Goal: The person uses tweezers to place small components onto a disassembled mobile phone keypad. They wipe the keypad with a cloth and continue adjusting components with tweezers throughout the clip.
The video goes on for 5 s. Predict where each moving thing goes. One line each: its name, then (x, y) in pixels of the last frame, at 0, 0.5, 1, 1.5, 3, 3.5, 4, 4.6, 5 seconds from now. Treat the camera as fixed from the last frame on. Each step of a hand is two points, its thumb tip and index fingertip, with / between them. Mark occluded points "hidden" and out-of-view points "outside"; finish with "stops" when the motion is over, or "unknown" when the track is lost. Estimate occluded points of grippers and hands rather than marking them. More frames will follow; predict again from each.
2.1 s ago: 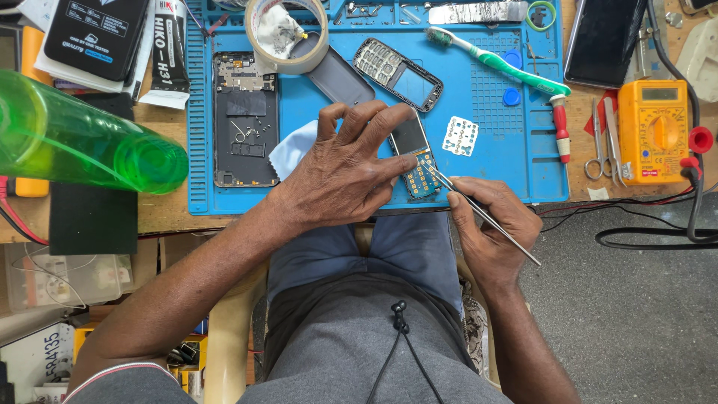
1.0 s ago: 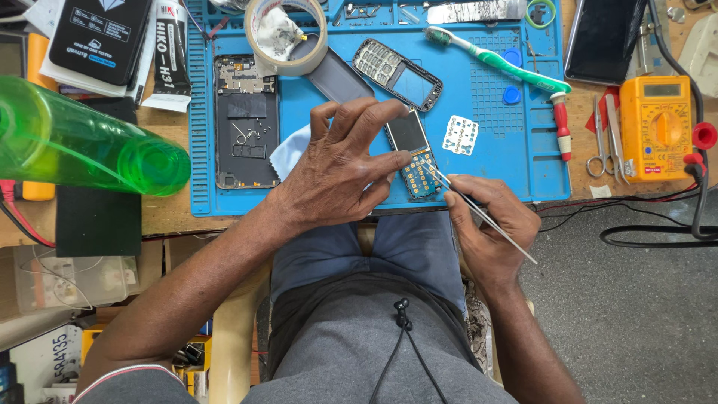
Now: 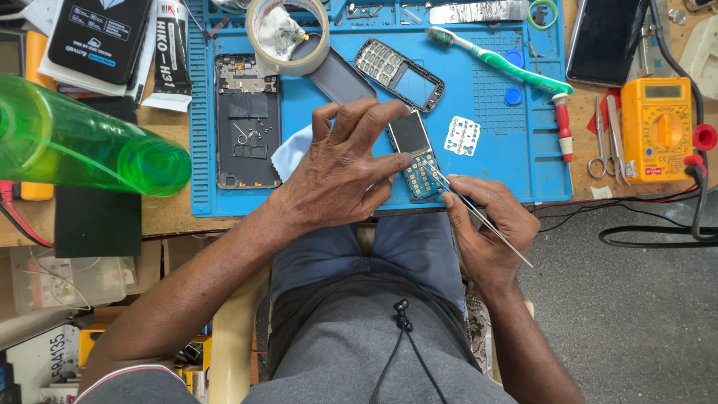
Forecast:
long metal tweezers: (480, 215) (480, 215) (435, 248) (392, 249) (397, 244) (394, 244) (392, 243) (392, 245) (399, 240)
light blue cleaning cloth: (292, 153) (292, 153) (333, 185) (325, 170) stops
left hand: (387, 182)/(405, 164) (387, 182)/(406, 164) (331, 175)/(336, 163) (321, 208)/(318, 199) stops
right hand: (446, 196)/(454, 180) (446, 197)/(454, 181) (401, 232)/(408, 218) (363, 236)/(364, 222) (368, 231)/(367, 220) (366, 233)/(367, 218) (365, 230)/(366, 218) (364, 231)/(367, 218) (371, 226)/(372, 214)

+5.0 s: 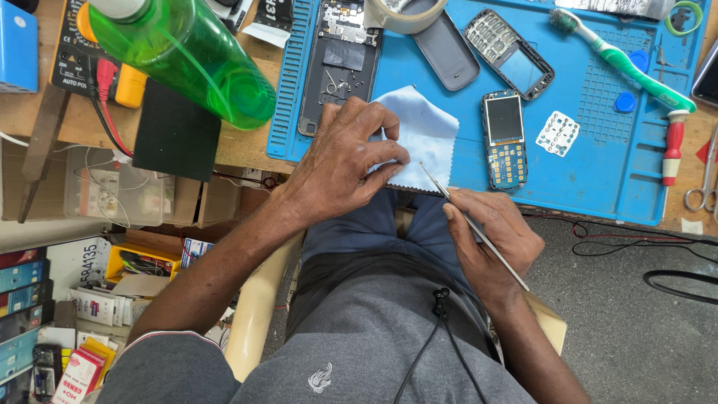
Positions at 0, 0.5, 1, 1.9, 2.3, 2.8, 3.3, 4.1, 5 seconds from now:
long metal tweezers: (475, 227) (471, 226) (478, 225) (524, 247) (556, 238) (508, 231) (482, 221) stops
light blue cleaning cloth: (417, 138) (418, 139) (417, 138) (433, 155) (402, 147) (431, 147) (425, 139) stops
left hand: (400, 172)/(404, 163) (400, 173)/(404, 164) (399, 175)/(401, 165) (423, 167)/(428, 162) (454, 170)/(450, 163) (438, 157)/(437, 156) (426, 161)/(431, 145) stops
right hand: (446, 206)/(455, 194) (442, 207)/(455, 192) (450, 204)/(458, 191) (495, 223)/(506, 210) (529, 211)/(538, 203) (476, 207)/(490, 194) (454, 196)/(465, 184) stops

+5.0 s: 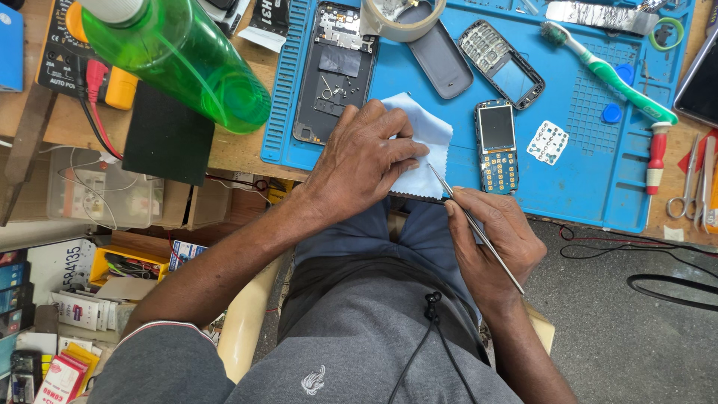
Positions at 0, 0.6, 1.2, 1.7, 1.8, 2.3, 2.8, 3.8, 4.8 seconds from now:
long metal tweezers: (476, 229) (541, 236) (541, 234) (543, 234) (545, 235) (571, 230) (575, 228) (575, 226) (563, 227)
light blue cleaning cloth: (418, 145) (418, 161) (387, 124) stops
left hand: (418, 170)/(425, 153) (436, 179)/(454, 158) (486, 167)/(511, 160) (495, 168)/(513, 162) (494, 167)/(512, 161) (493, 163)/(514, 156) (494, 168)/(516, 159) (485, 173)/(494, 160) (494, 184)/(497, 173)
right hand: (448, 203)/(457, 194) (517, 206)/(533, 200) (515, 213)/(531, 205) (517, 214)/(533, 204) (517, 213)/(534, 204) (541, 208)/(554, 197) (544, 208)/(555, 197) (545, 215)/(554, 202) (535, 215)/(547, 204)

